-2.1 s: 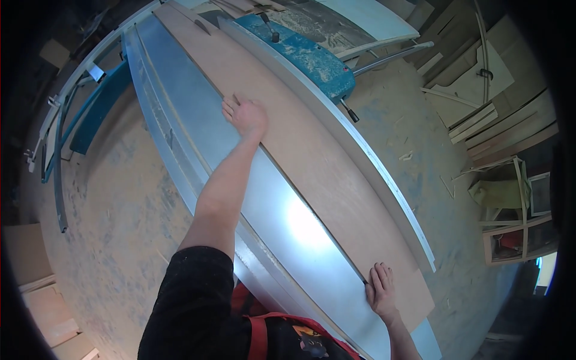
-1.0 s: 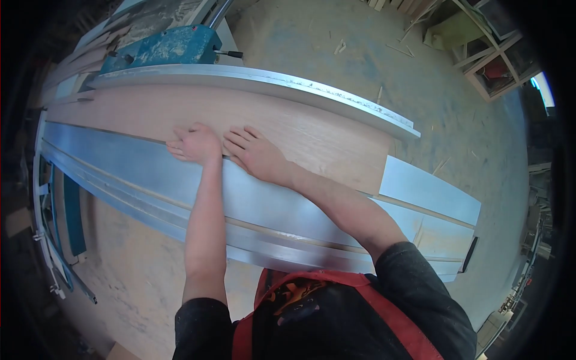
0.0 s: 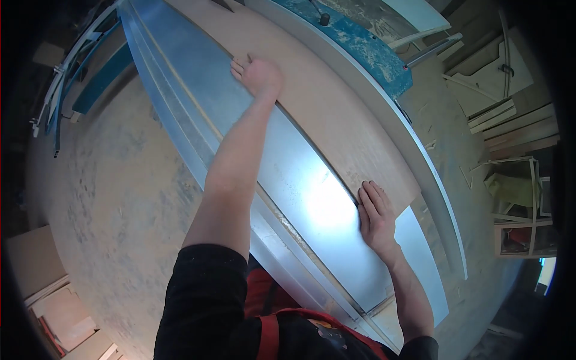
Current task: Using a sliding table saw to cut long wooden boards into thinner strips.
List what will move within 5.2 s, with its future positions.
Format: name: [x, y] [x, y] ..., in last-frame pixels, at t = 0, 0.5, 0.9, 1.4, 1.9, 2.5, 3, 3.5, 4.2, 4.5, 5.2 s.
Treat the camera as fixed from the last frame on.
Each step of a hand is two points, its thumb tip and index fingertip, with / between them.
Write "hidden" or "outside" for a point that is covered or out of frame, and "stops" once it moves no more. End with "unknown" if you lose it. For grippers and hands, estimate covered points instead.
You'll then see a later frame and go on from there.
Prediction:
long wide wooden board: [301, 90] [257, 70] [241, 56] [206, 36] [187, 28] [181, 14] [173, 8] [157, 6] [144, 1] stops
thin wooden strip: hidden hidden hidden hidden [197, 8] [195, 2] outside outside outside outside outside
aluminium sliding saw table: [275, 166] [238, 149] [218, 134] [183, 97] [162, 73] [152, 48] [148, 33] [174, 55] stops
left hand: [264, 60]/[250, 57] [238, 88]/[240, 74] [212, 59]/[216, 47] [180, 43]/[185, 35] [161, 32]/[166, 25] [164, 20]/[170, 14] [156, 13]/[161, 8] [151, 11]/[155, 4] [150, 1]/outside outside outside
right hand: [362, 205]/[363, 189] [314, 170]/[314, 155] [289, 132]/[288, 117] [229, 83]/[230, 71] [190, 55]/[193, 45] [185, 38]/[189, 31] [170, 25]/[174, 19] [179, 6]/outside outside outside outside

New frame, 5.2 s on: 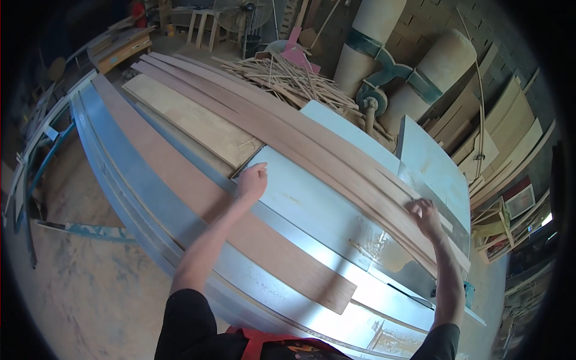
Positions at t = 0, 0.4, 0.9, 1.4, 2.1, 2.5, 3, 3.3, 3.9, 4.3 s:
long wide wooden board: [203, 193] [228, 210] [279, 272] [311, 295] [331, 303] [354, 314] [391, 320] [399, 315] [414, 322] [432, 328]
thin wooden strip: [292, 135] [330, 148] hidden hidden hidden hidden hidden hidden hidden hidden
aluminium sliding saw table: [212, 229] [212, 229] [324, 301] [348, 310] [382, 325] [391, 330] [415, 336] [426, 337] [440, 337] [450, 344]
left hand: [263, 173]/[263, 165] [244, 206]/[248, 200] [286, 260]/[290, 255] [315, 288]/[326, 279] [331, 310]/[344, 300] [404, 291]/[410, 280] [404, 345]/[419, 340] [407, 342]/[417, 333] [431, 341]/[434, 331] [445, 350]/[449, 341]
right hand: [408, 217]/[408, 206] [314, 298]/[313, 281] [357, 332]/[363, 319] [391, 355]/[383, 359] [399, 359]/outside [402, 359]/[397, 359] [418, 356]/[411, 359] [427, 355]/[420, 359] [442, 356]/[436, 359] [449, 355]/[443, 359]

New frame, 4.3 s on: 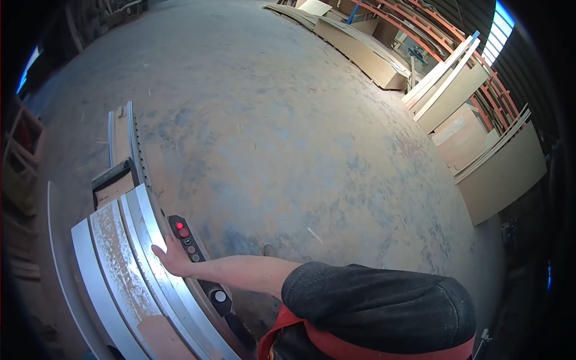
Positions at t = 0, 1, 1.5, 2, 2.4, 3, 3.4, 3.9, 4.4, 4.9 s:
long wide wooden board: [164, 340] [95, 252] [82, 159] [93, 247] [126, 285] [135, 313] [125, 318] [87, 303] [92, 336] [95, 354]
aluminium sliding saw table: [144, 292] [111, 235] [107, 190] [152, 291] [126, 261] [150, 312] [143, 320] [121, 294] [136, 323] [135, 330]
left hand: outside [111, 305]/[99, 296] [83, 185]/[74, 178] [92, 144]/[82, 140] [146, 265]/[139, 276] outside [198, 348]/outside [155, 325]/[164, 349] outside outside
right hand: [153, 245]/[165, 233] [114, 133]/[121, 133] [116, 76]/[122, 78] [121, 68]/[125, 67] [94, 113]/[92, 112] [105, 156]/[81, 164] [93, 155]/[70, 163] [71, 165]/[52, 171] [66, 199]/[49, 209] [56, 223]/[42, 230]

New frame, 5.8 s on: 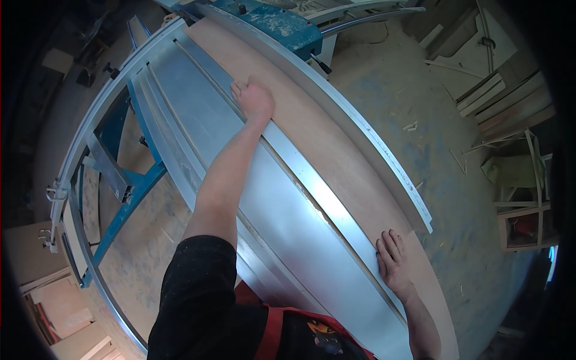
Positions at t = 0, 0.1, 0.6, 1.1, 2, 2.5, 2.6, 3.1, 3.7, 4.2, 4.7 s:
long wide wooden board: [311, 135] [308, 126] [268, 103] [279, 86] [266, 96] [257, 81] [256, 80] [275, 92] [294, 113] [268, 98] [247, 80]
aluminium sliding saw table: [265, 193] [262, 186] [228, 160] [225, 150] [225, 160] [219, 140] [219, 137] [242, 146] [245, 174] [236, 166] [219, 150]
left hand: [257, 85]/[253, 80] [253, 77]/[248, 71] [227, 64]/[222, 60] [267, 88]/[255, 75] [236, 63]/[223, 56] [223, 48]/[209, 43] [222, 46]/[208, 41] [226, 60]/[217, 54] [263, 85]/[247, 79] [238, 68]/[224, 65] [224, 53]/[207, 53]
right hand: [380, 256]/[379, 241] [380, 250]/[378, 235] [347, 221]/[344, 204] [323, 178]/[322, 159] [369, 249]/[371, 232] [352, 222]/[349, 203] [346, 215]/[343, 195] [316, 169]/[312, 148] [286, 139]/[288, 124] [359, 240]/[362, 223] [345, 219]/[342, 203]

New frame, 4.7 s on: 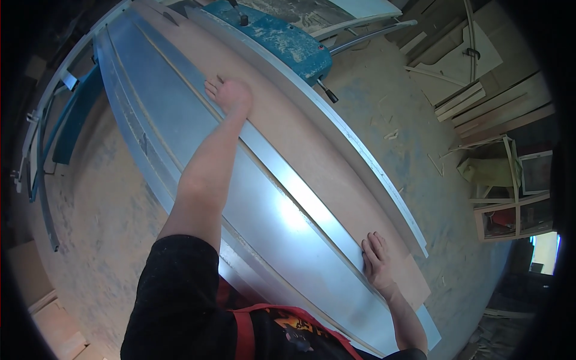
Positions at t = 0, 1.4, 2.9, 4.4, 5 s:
long wide wooden board: [275, 121] [297, 123] [132, 34] [107, 20] outside
aluminium sliding saw table: [248, 198] [239, 200] [187, 142] [135, 78] [130, 61]
left hand: [237, 78]/[216, 75] [262, 108]/[244, 99] [173, 62]/[165, 52] [138, 31]/[139, 26] [134, 21]/[135, 17]
right hand: [367, 254]/[365, 242] [313, 188]/[313, 177] [271, 168]/[282, 181] [165, 64]/[170, 70] [153, 36]/[157, 39]

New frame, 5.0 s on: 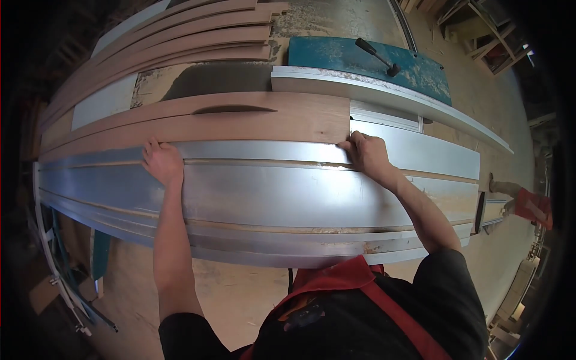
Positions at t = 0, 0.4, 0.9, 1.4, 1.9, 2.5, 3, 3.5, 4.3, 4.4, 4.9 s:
long wide wooden board: [198, 128] [146, 114] [67, 146] [48, 164] [30, 178] [19, 190] [19, 190] [33, 176] [57, 193] [66, 208] [122, 240]
thin wooden strip: [184, 105] [162, 107] [124, 116] [95, 122] [73, 127] [64, 150] [65, 141] [68, 78] hidden hidden hidden
aluminium sliding saw table: [239, 193] [220, 196] [168, 188] [94, 178] [94, 178] [94, 178] [94, 178] [94, 178] [160, 171] [170, 177] [216, 181]
left hand: [162, 144]/[152, 137] [130, 147]/[123, 139] [99, 154]/[93, 143] [90, 153]/[89, 141] [79, 156]/[76, 148] [57, 158]/[59, 148] [50, 154]/[53, 146] [82, 161]/[77, 149] [114, 182]/[112, 166] [130, 194]/[127, 176] [195, 231]/[207, 214]
right hand: [340, 143]/[351, 144] [295, 139]/[309, 139] [209, 140]/[224, 140] [104, 136]/[111, 127] [89, 128]/[95, 111] [85, 180]/[86, 156] [172, 220]/[177, 197] [119, 51]/[128, 30] [177, 207]/[173, 190] [214, 223]/[212, 205] [354, 273]/[361, 274]

